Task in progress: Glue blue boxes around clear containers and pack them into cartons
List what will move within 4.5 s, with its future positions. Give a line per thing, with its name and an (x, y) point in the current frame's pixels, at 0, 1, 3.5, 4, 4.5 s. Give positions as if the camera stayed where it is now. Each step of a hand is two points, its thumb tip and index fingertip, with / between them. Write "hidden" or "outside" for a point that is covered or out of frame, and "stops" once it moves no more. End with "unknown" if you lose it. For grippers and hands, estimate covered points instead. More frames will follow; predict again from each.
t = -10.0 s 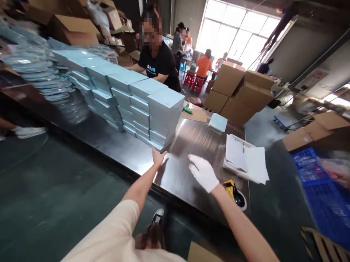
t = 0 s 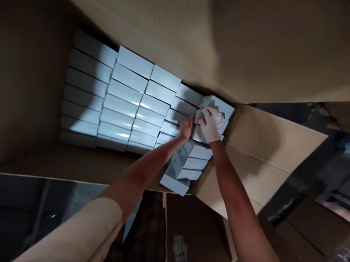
light blue box: (175, 183) (175, 183) (172, 175) (174, 172) (178, 161)
light blue box: (201, 129) (193, 143) hidden hidden hidden
left hand: (195, 116)/(198, 118) (184, 140)/(183, 138) (171, 156)/(170, 161) unknown
right hand: (200, 118)/(202, 110) (191, 146)/(196, 135) (179, 167)/(183, 158) (184, 173)/(188, 167) (173, 171)/(180, 158)

